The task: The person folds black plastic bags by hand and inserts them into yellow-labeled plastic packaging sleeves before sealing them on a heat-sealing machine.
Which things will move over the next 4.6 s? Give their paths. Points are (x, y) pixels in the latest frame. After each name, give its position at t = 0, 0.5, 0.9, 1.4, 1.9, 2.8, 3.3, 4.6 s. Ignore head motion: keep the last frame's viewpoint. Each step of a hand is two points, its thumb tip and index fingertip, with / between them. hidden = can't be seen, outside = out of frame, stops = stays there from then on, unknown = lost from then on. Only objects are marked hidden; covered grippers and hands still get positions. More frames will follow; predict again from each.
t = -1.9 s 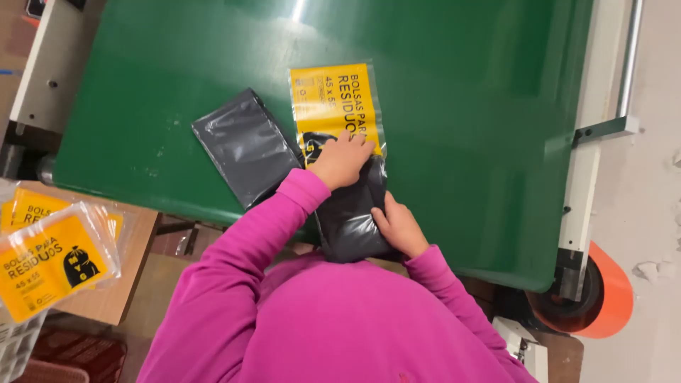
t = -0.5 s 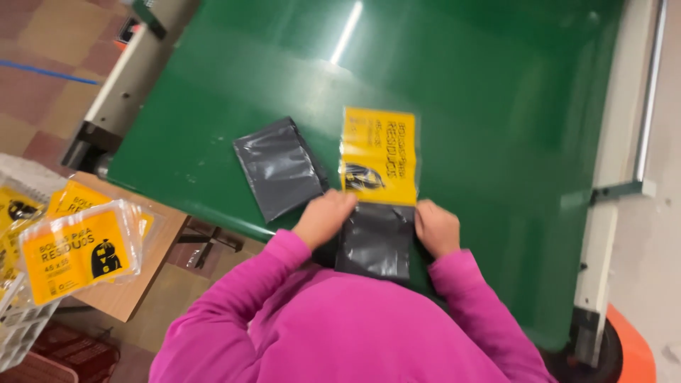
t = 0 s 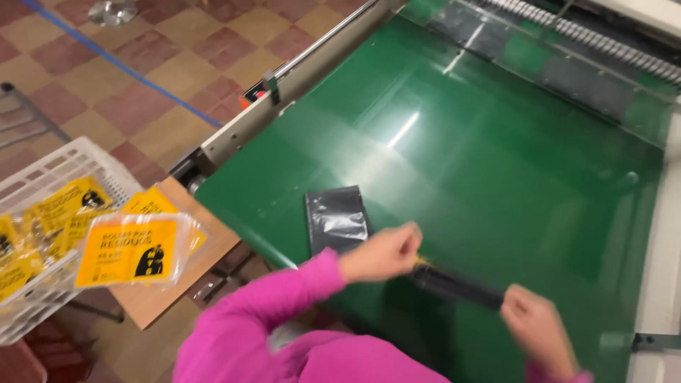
yellow-labeled packaging sleeve: (133, 250) (133, 250) (133, 250) (119, 258) (160, 191) (345, 185) (348, 190) (430, 227)
folded black plastic bags: (337, 221) (348, 229) (341, 236) (359, 252) (352, 273) (356, 279) (324, 260) hidden
left hand: (415, 255)/(411, 246) (351, 200)/(352, 179) (344, 205)/(339, 199) (166, 262)/(155, 259) (181, 204)/(188, 205) (354, 232)/(350, 222) (315, 223)/(310, 215) (398, 230)/(398, 227)
right hand: (507, 301)/(513, 306) (501, 327)/(504, 328) (351, 231)/(370, 216) (365, 254)/(381, 253) (366, 280)/(376, 278) (371, 288)/(377, 278) (357, 251)/(365, 254) (451, 269)/(452, 277)

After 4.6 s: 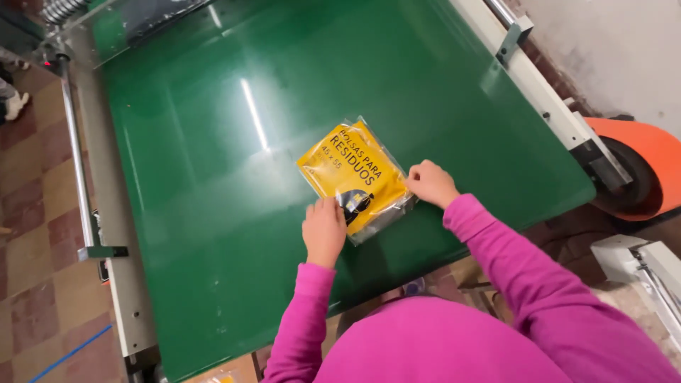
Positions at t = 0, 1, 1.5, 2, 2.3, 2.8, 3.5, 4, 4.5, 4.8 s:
yellow-labeled packaging sleeve: (354, 179) (348, 173) (675, 285) outside outside outside outside outside outside outside
white heat sealer arm: (662, 274) (662, 274) (662, 274) (662, 274) (662, 274) (662, 274) (662, 274) outside outside outside
left hand: (340, 210)/(338, 208) (378, 179)/(362, 148) (530, 247)/(539, 236) (640, 236)/(633, 243) (662, 217)/(649, 216) (638, 205)/(617, 205) (639, 204)/(618, 205) outside/(680, 248) outside (670, 282)/(663, 232)
right hand: (405, 180)/(413, 183) (403, 168)/(404, 170) (585, 254)/(588, 240) outside outside outside outside outside outside outside

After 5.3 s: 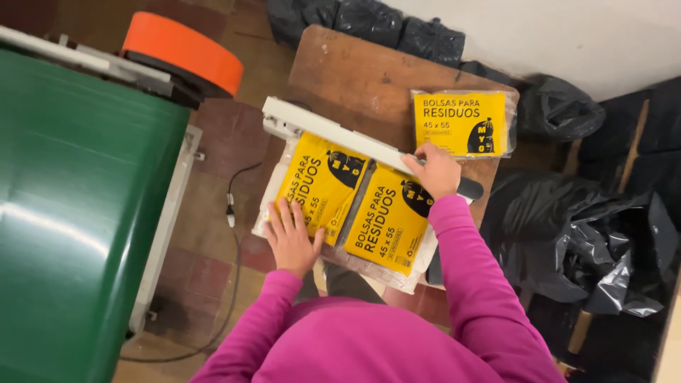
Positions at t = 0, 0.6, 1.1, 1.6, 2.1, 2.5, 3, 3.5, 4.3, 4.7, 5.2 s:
yellow-labeled packaging sleeve: (389, 219) (389, 219) (389, 219) (389, 219) (389, 219) (389, 219) (389, 219) (407, 218) (330, 320) outside outside
yellow-labeled packaging sleeve: (319, 188) (327, 169) (327, 169) (327, 169) (327, 169) (338, 178) (343, 192) (341, 191) outside outside outside
white heat sealer arm: (372, 148) (377, 136) (383, 132) (386, 127) (386, 128) (391, 135) (397, 147) (407, 128) (407, 128) hidden hidden
left hand: (323, 230)/(294, 202) (408, 241)/(405, 202) (404, 242)/(403, 204) (406, 239)/(405, 202) (396, 240)/(396, 207) (336, 194)/(307, 165) (342, 187)/(309, 164) (335, 180)/(312, 171) outside outside outside
right hand: (404, 158)/(418, 157) (409, 147)/(423, 147) (416, 144)/(430, 145) (421, 141)/(435, 144) (419, 140)/(434, 143) (424, 142)/(439, 144) (426, 157)/(439, 158) (442, 206)/(446, 205) (338, 298)/(330, 288) outside outside

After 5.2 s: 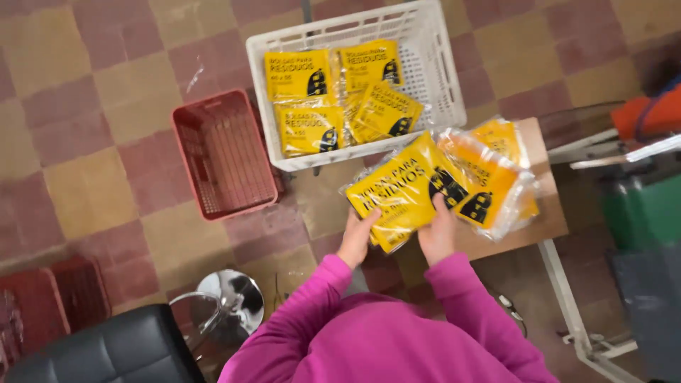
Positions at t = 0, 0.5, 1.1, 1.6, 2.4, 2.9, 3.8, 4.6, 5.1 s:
yellow-labeled packaging sleeve: (404, 189) (317, 99) (328, 68) (328, 68) hidden hidden hidden hidden hidden
black plastic bags: (649, 314) (649, 314) outside outside outside outside outside outside outside
left hand: (374, 210)/(371, 200) (331, 113)/(315, 99) (607, 210)/(589, 210) outside outside outside outside outside outside
right hand: (439, 194)/(436, 183) (435, 222)/(433, 216) (649, 324)/(627, 310) outside outside outside outside outside outside

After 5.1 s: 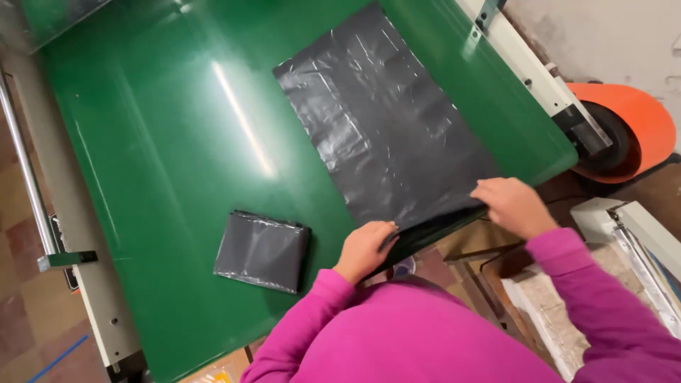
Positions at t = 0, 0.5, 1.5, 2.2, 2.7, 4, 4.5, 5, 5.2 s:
black plastic bags: (385, 130) (371, 140) (389, 164) (380, 165) (430, 161) hidden hidden hidden (452, 222)
yellow-labeled packaging sleeve: hidden hidden hidden hidden hidden outside outside (374, 192) (321, 168)
left hand: (390, 245)/(393, 231) (321, 164)/(320, 167) (305, 170)/(304, 173) (365, 229)/(345, 191) (380, 133)/(384, 163) outside outside/(201, 382) (405, 226)/(391, 214) (365, 200)/(358, 197)
right hand: (490, 210)/(469, 193) (390, 74)/(386, 50) (447, 184)/(438, 165) (403, 156)/(412, 118) (444, 209)/(440, 202) unknown

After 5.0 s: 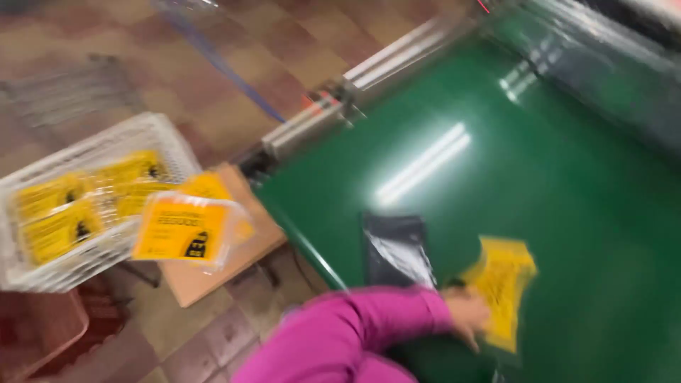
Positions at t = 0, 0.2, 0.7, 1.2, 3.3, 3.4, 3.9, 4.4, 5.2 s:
black plastic bags: (397, 251) (397, 251) (397, 251) (397, 251) (382, 245) (375, 247) (388, 254) (371, 270) (385, 277)
black plastic bags: hidden outside (480, 325) (474, 322) hidden hidden hidden hidden hidden
yellow-labeled packaging sleeve: (500, 293) (492, 232) (506, 229) (494, 226) hidden hidden (461, 285) stops
yellow-labeled packaging sleeve: (186, 230) (186, 230) (186, 230) (186, 230) (186, 230) (186, 230) (169, 231) (187, 187) (374, 170)
left hand: (481, 338)/(483, 318) (485, 287)/(484, 278) (513, 289)/(516, 273) (500, 283)/(511, 272) (373, 223)/(372, 213) (334, 215)/(334, 210) (201, 235)/(191, 233) (204, 194)/(205, 198) (377, 213)/(375, 207)

